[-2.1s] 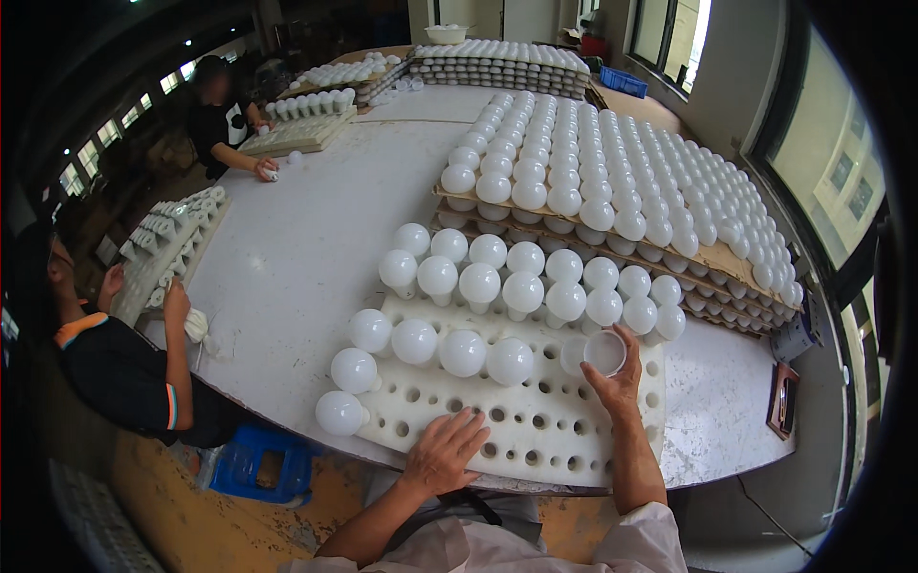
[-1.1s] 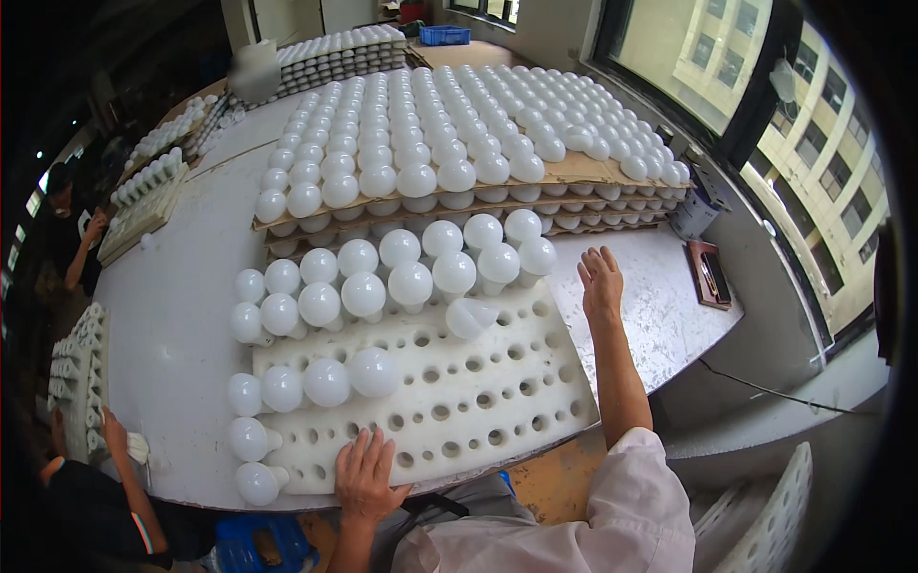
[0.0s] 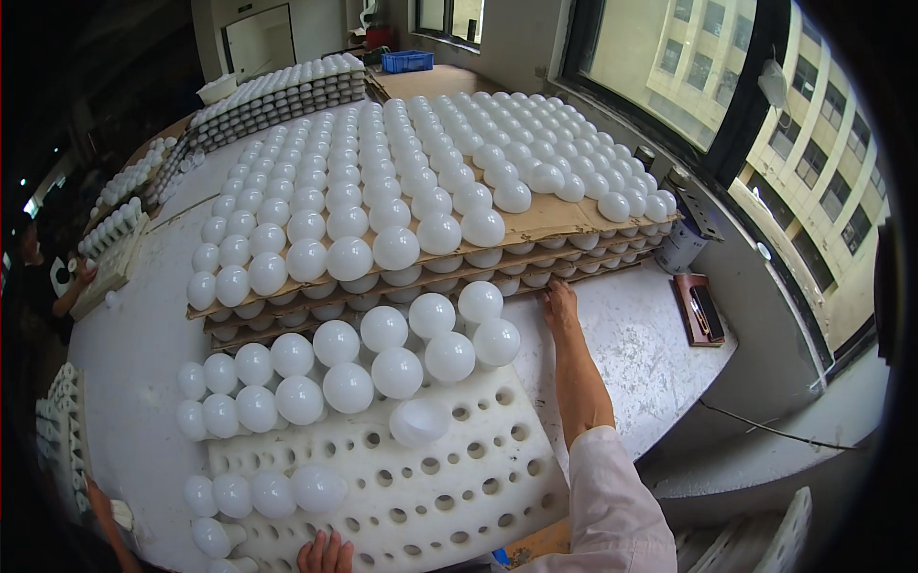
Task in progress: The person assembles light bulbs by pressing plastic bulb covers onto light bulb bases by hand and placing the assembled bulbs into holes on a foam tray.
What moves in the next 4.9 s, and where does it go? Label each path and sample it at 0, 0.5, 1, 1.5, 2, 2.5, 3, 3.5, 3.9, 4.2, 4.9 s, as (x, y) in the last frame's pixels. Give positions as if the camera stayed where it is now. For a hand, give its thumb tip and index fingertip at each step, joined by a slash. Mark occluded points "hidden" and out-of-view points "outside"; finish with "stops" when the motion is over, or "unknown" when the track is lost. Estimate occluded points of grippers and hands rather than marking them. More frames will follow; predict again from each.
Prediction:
left hand: outside/(347, 545) outside/(343, 546) outside/(347, 542) (380, 564)/(355, 537) (385, 563)/(360, 537) (385, 563)/(363, 540) (379, 562)/(359, 541) (376, 563)/(356, 542) (376, 562)/(356, 542) (377, 561)/(360, 539) (386, 564)/(366, 541)
right hand: (548, 279)/(549, 274) (541, 273)/(540, 268) (540, 277)/(540, 277) (534, 317)/(531, 305) (545, 317)/(537, 311) (523, 320)/(518, 330) (515, 326)/(511, 328) (514, 325)/(509, 333) (515, 327)/(509, 328) (521, 324)/(518, 329) (525, 321)/(521, 325)

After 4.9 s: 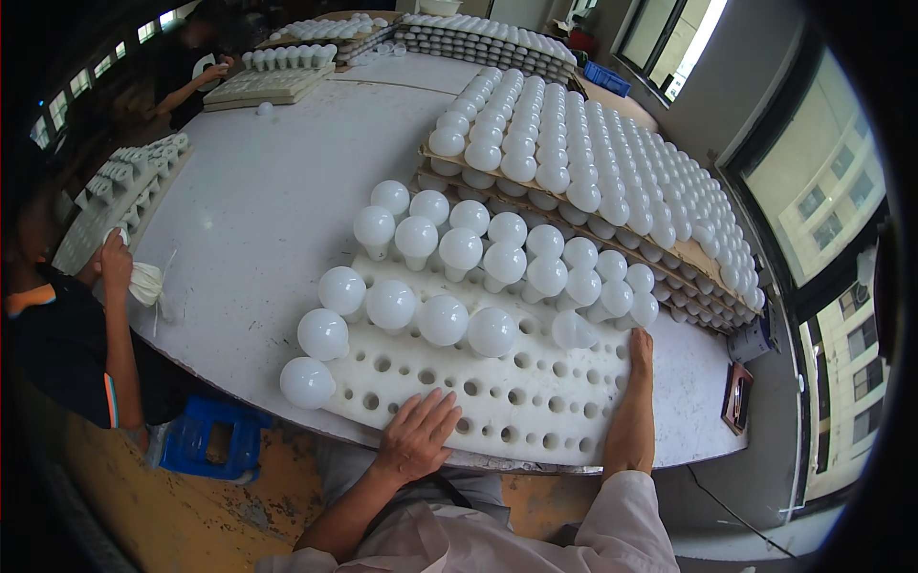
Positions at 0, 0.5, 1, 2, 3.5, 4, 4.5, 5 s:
white plastic bulb cover: hidden hidden hidden (607, 203) (597, 380) (568, 401) (533, 429) (525, 432)
white bulb base with metal screw cap: hidden hidden hidden hidden (289, 249) (215, 420) (476, 435) (476, 437)
left hand: (446, 451)/(460, 414) (440, 446)/(453, 413) (439, 445)/(452, 414) (445, 445)/(455, 413) (286, 263)/(278, 246) (252, 438)/(239, 395) (479, 467)/(479, 424) (478, 470)/(480, 428)
right hand: (635, 323)/(627, 326) (632, 323)/(623, 326) (650, 317)/(651, 309) (592, 217)/(605, 183) (585, 398)/(613, 362) (559, 426)/(572, 366) (519, 464)/(530, 400) (506, 469)/(517, 408)

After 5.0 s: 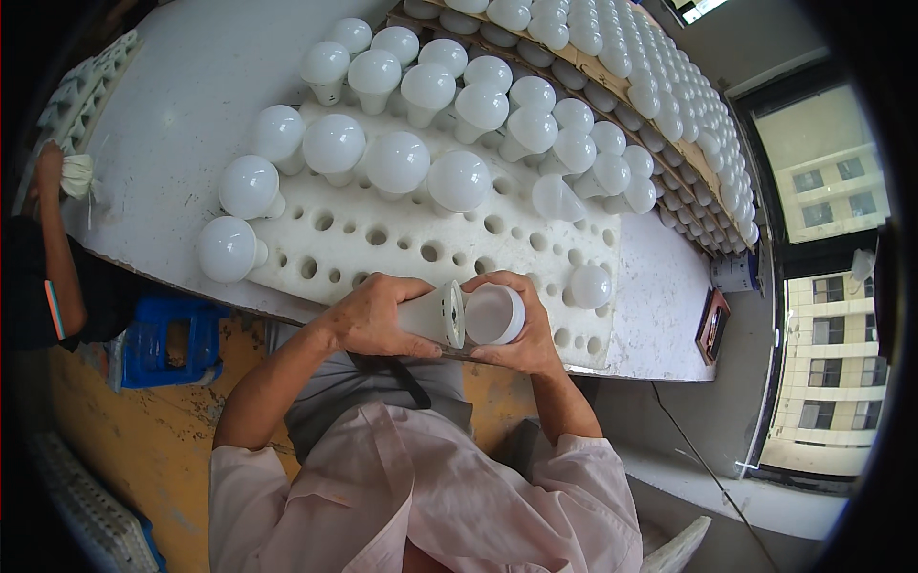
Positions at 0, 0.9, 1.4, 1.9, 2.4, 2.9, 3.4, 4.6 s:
white plastic bulb cover: (493, 314) (474, 329) (464, 344) (453, 346) (456, 338) (459, 311) (449, 292) (454, 313)
white bulb base with metal screw cap: (433, 315) (432, 324) (434, 322) (426, 324) (428, 314) (429, 304) (404, 319) (427, 312)
left hand: (434, 357)/(439, 304) (438, 361)/(436, 314) (462, 357)/(430, 326) (444, 346)/(427, 330) (454, 332)/(420, 334) (456, 332)/(427, 322) (418, 270)/(449, 309) (465, 357)/(424, 302)
right hand: (468, 358)/(485, 282) (447, 360)/(453, 289) (444, 356)/(446, 303) (426, 354)/(430, 320) (426, 344)/(439, 318) (430, 326)/(450, 281) (419, 345)/(456, 251) (430, 340)/(434, 280)

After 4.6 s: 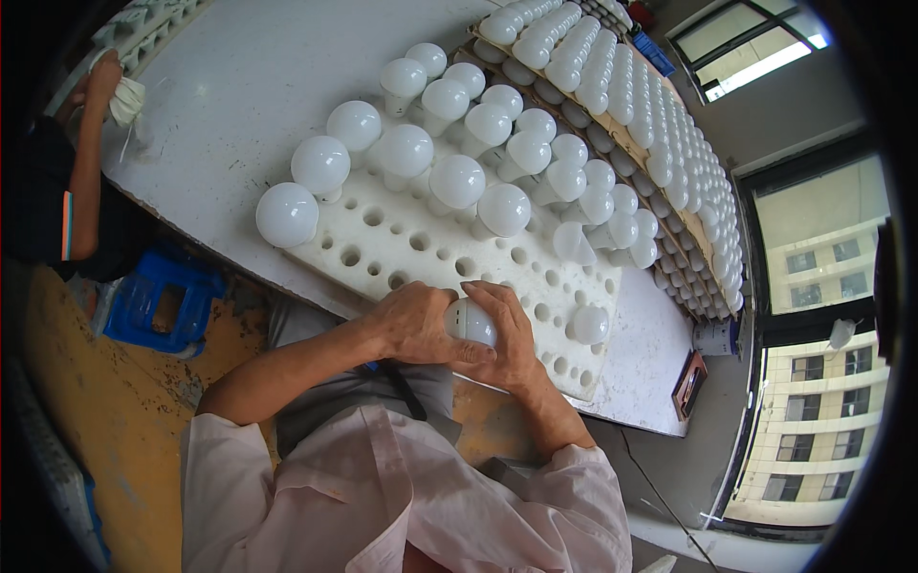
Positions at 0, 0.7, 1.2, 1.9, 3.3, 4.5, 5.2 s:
white plastic bulb cover: (478, 324) (470, 341) (471, 337) (474, 330) (466, 310) (485, 278) (381, 193)
white bulb base with metal screw cap: (453, 319) (449, 336) (449, 333) (448, 328) (448, 305) (445, 277) hidden
left hand: (484, 363)/(445, 313) (473, 361)/(438, 327) (471, 366)/(445, 324) (467, 366)/(437, 325) (468, 331)/(428, 304) (415, 291)/(413, 259) (328, 324)/(339, 307)
right hand: (451, 346)/(471, 289) (439, 353)/(452, 318) (444, 354)/(449, 329) (442, 356)/(459, 316) (433, 329)/(451, 287) (454, 309)/(495, 253) (403, 250)/(410, 187)

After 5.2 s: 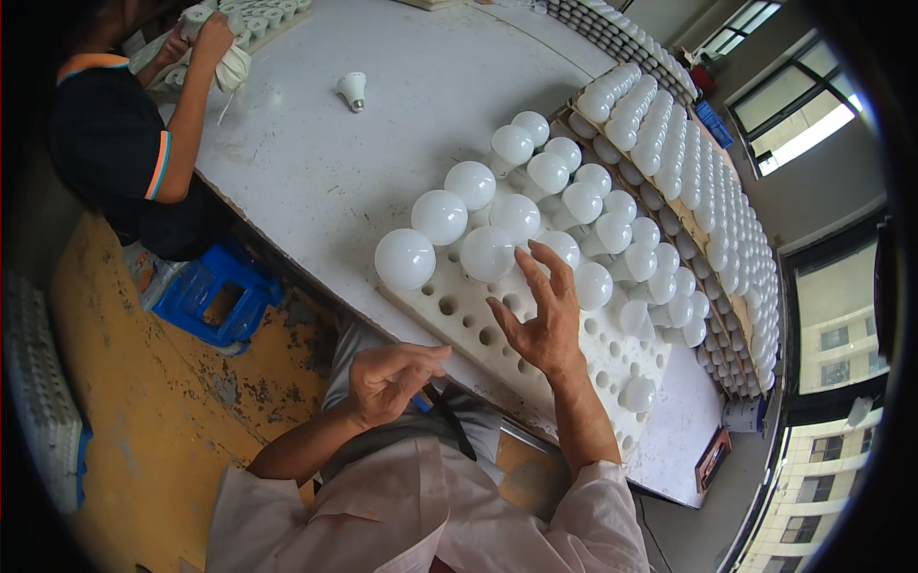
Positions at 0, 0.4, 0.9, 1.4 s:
left hand: (424, 365)/(436, 351) (349, 154)/(340, 136) (378, 98)/(347, 108) (338, 101)/(337, 104)
right hand: (495, 307)/(516, 254) (553, 373)/(572, 345) (561, 380)/(567, 366) (553, 372)/(564, 355)

